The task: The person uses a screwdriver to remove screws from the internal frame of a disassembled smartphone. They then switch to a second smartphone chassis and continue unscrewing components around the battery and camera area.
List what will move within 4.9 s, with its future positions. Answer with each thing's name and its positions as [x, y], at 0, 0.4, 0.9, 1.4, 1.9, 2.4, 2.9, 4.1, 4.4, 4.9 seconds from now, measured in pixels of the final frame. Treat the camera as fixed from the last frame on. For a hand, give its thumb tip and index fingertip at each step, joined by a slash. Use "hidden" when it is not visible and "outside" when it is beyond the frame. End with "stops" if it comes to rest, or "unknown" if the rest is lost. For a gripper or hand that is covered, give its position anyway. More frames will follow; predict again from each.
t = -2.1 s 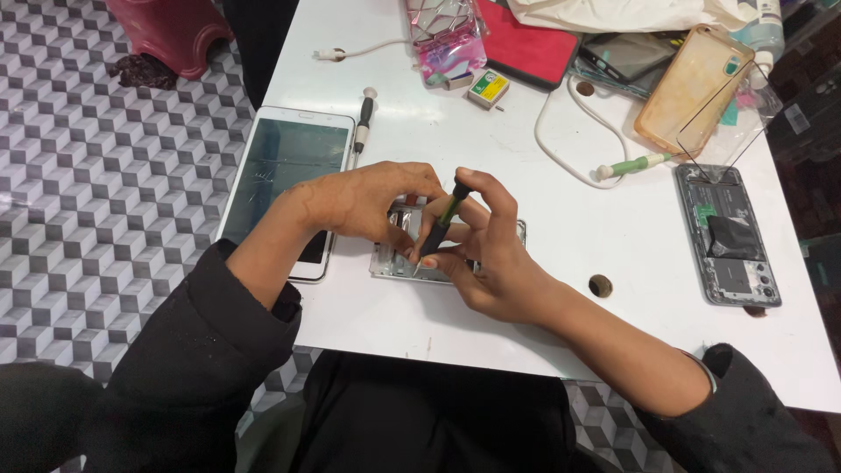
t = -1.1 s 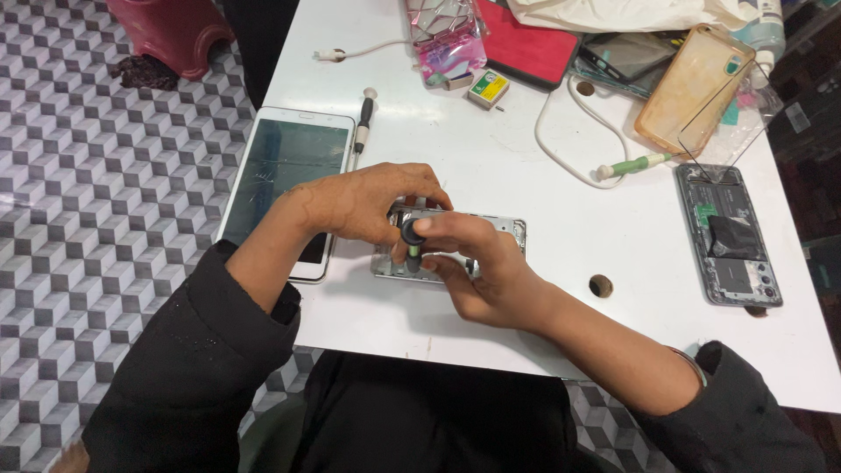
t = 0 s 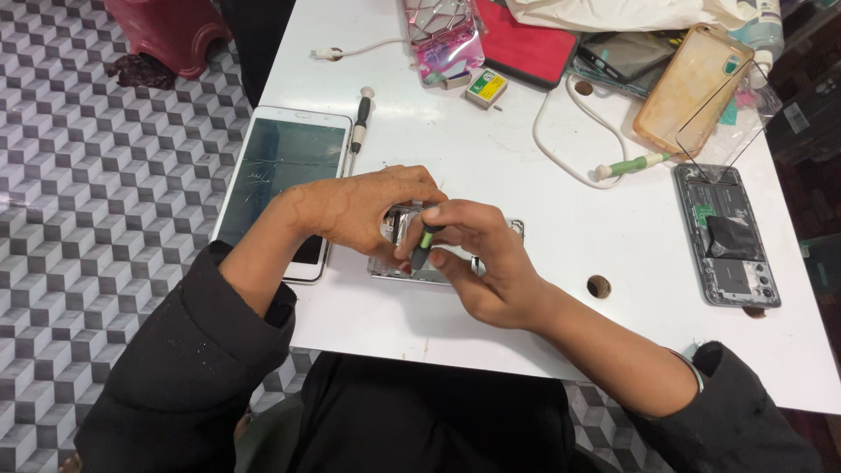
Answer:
black and green precision screwdriver: [424, 243] [423, 249] [432, 258] [425, 261] [426, 264] [430, 257] [430, 257] [464, 227] [482, 196] [528, 152]
left hand: [391, 274]/[444, 219] [400, 275]/[448, 213] [395, 304]/[399, 272] [399, 303]/[397, 270] [399, 303]/[401, 273] [400, 304]/[408, 269] [399, 303]/[409, 273] [402, 274]/[408, 277] [404, 273]/[400, 277] [406, 267]/[402, 266]
right hand: [431, 261]/[429, 219] [427, 266]/[417, 225] [442, 264]/[434, 237] [432, 274]/[430, 246] [430, 281]/[431, 249] [436, 267]/[437, 249] [433, 268]/[437, 251] [463, 236]/[498, 213] [486, 206]/[538, 154] [525, 163]/[591, 126]

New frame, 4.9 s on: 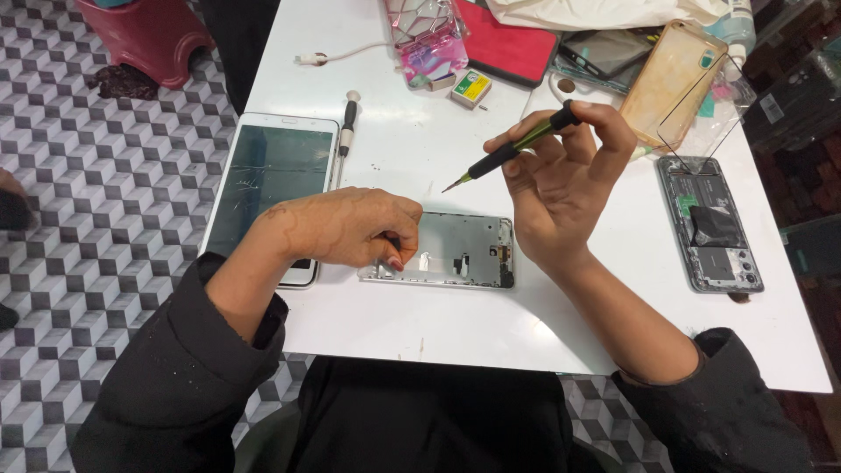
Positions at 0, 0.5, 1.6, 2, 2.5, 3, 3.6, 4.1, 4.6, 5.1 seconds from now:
black and green precision screwdriver: [514, 147] [513, 150] [479, 165] [480, 162] [470, 169] [473, 167] [445, 222] [444, 233] [448, 244] [440, 247]
left hand: [398, 265]/[394, 265] [367, 171]/[376, 170] [365, 154]/[367, 154] [367, 171]/[353, 169] [371, 149]/[375, 149] [408, 253]/[434, 184] [405, 272]/[425, 223] [406, 270]/[424, 223] [417, 296]/[455, 244] [423, 299]/[424, 275]
right hand: [512, 159]/[573, 120] [514, 162]/[569, 122] [479, 173]/[502, 126] [477, 173]/[501, 125] [468, 181]/[483, 134] [460, 203]/[508, 130] [444, 250]/[451, 175] [443, 261]/[447, 199] [458, 249]/[461, 220] [436, 265]/[444, 231]

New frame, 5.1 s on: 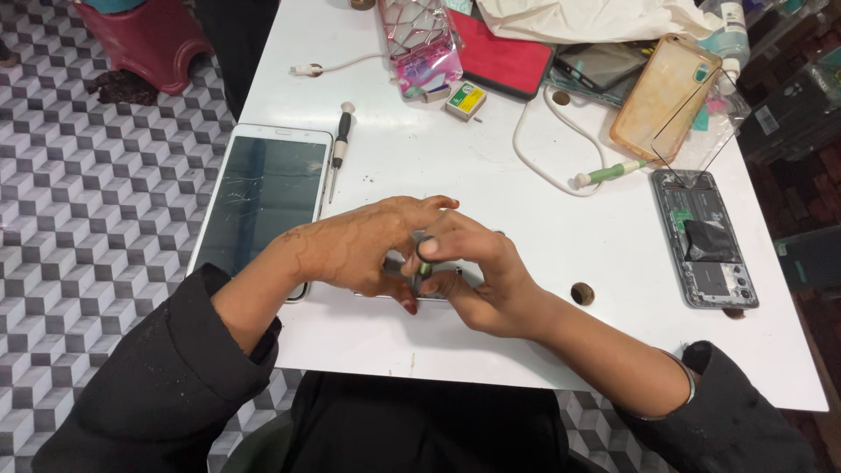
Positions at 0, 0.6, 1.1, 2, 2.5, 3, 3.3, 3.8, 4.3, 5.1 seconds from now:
left hand: [410, 315]/[411, 291] [414, 312]/[421, 292] [418, 312]/[450, 265] [416, 309]/[447, 262] [417, 312]/[429, 281] [418, 315]/[426, 287] [411, 315]/[429, 286] [416, 315]/[432, 280] [406, 291]/[420, 280] [404, 283]/[417, 288]
right hand: [421, 283]/[426, 251] [413, 294]/[414, 265] [408, 320]/[429, 269] [422, 287]/[429, 259] [417, 333]/[425, 277] [428, 283]/[424, 255] [415, 307]/[425, 271] [424, 302]/[431, 267] [423, 297]/[432, 251] [441, 276]/[445, 238]

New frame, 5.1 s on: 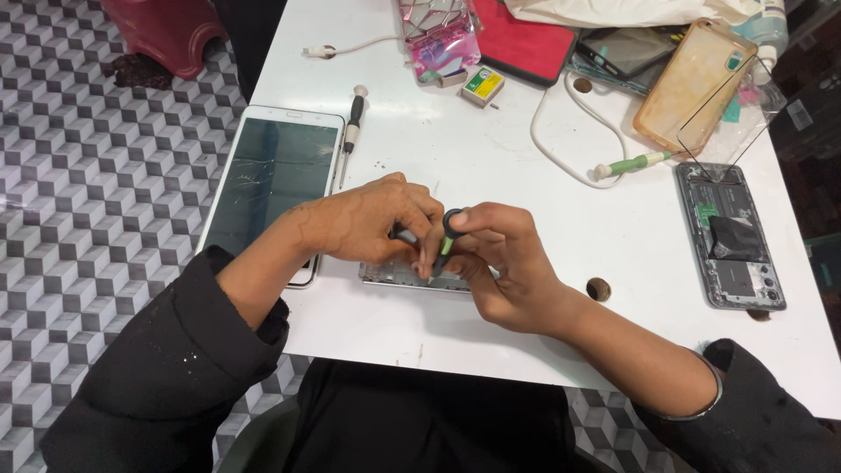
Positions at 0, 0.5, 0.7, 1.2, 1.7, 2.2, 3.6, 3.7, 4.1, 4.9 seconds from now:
black and green precision screwdriver: [447, 243] [448, 241] [448, 243] [445, 245] [441, 257] [448, 252] [451, 248] [451, 246] [454, 246] [494, 229]
left hand: [413, 269]/[425, 275] [416, 274]/[430, 275] [416, 275]/[423, 272] [418, 305]/[412, 272] [422, 305]/[409, 281] [418, 305]/[418, 271] [417, 274]/[422, 270] [416, 275]/[423, 269] [419, 287]/[423, 267] [426, 288]/[433, 284]
right hand: [450, 263]/[455, 223] [450, 259]/[460, 218] [449, 260]/[459, 217] [445, 266]/[450, 221] [445, 278]/[440, 241] [449, 265]/[459, 236] [447, 269]/[462, 230] [449, 268]/[464, 228] [449, 267]/[465, 227] [488, 242]/[530, 201]

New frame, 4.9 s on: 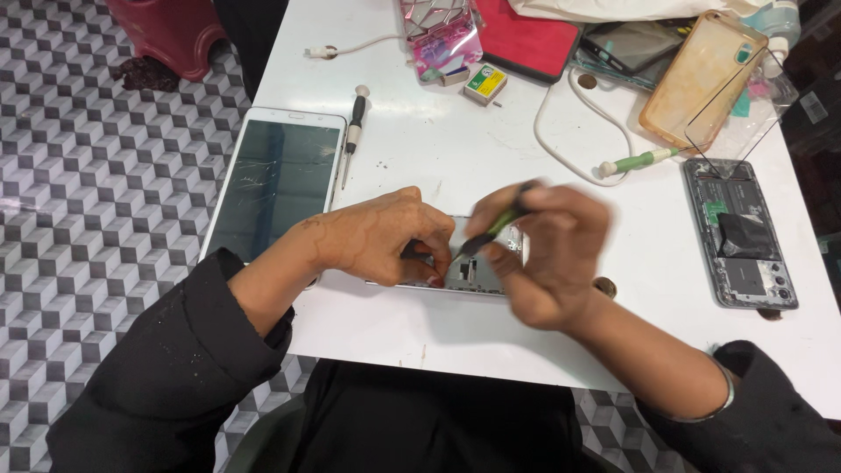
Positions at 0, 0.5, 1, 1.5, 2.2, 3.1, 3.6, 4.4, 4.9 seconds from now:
black and green precision screwdriver: [494, 226] [499, 177] [493, 174] [477, 223] [468, 230] [465, 256] [459, 249] stops
left hand: [428, 286]/[435, 282] [377, 149]/[384, 152] [381, 146]/[388, 148] [434, 213]/[404, 192] [428, 177]/[420, 177] [446, 295]/[458, 284] [453, 298]/[445, 273] [447, 306]/[436, 277] [449, 304]/[447, 279]
right hand: [489, 239]/[529, 197] [492, 195]/[526, 145] [486, 192]/[517, 143] [478, 237]/[484, 180] [486, 247]/[484, 199] [470, 261]/[476, 258] [475, 261]/[472, 237] [458, 264]/[470, 221] [456, 268]/[453, 231]

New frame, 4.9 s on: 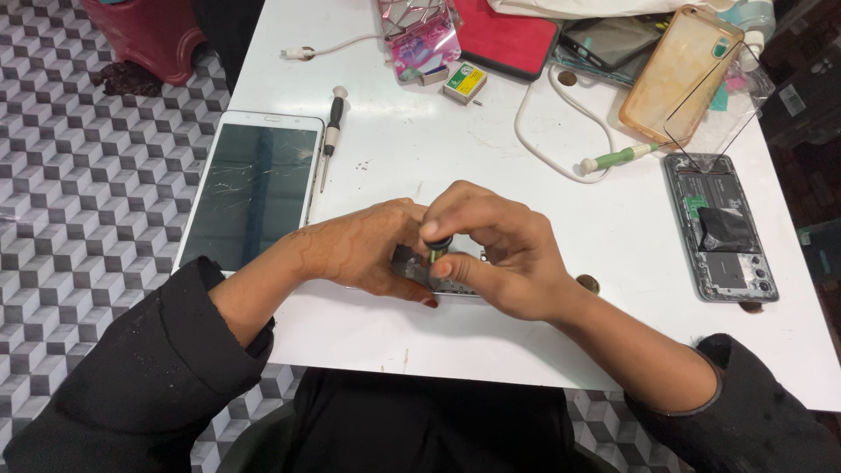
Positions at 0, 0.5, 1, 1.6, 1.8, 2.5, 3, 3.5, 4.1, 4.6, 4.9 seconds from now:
black and green precision screwdriver: [436, 252] [438, 254] [439, 250] [426, 247] [426, 245] [439, 232] [434, 239] [440, 233] [457, 206] [437, 190] [427, 185]
left hand: [432, 311]/[429, 285] [432, 311]/[433, 279] [433, 313]/[438, 275] [411, 312]/[426, 252] [407, 303]/[414, 255] [419, 282]/[421, 251] [420, 281]/[421, 267] [424, 306]/[426, 256] [420, 273]/[427, 265] [362, 160]/[366, 163] [358, 132]/[360, 122]
right hand: [436, 275]/[430, 239] [443, 267]/[440, 212] [445, 255]/[445, 219] [437, 286]/[431, 226] [433, 271]/[423, 217] [454, 251]/[445, 193] [454, 259]/[438, 204] [451, 251]/[448, 196] [459, 226]/[482, 172] [437, 213]/[445, 158] [429, 222]/[427, 140]

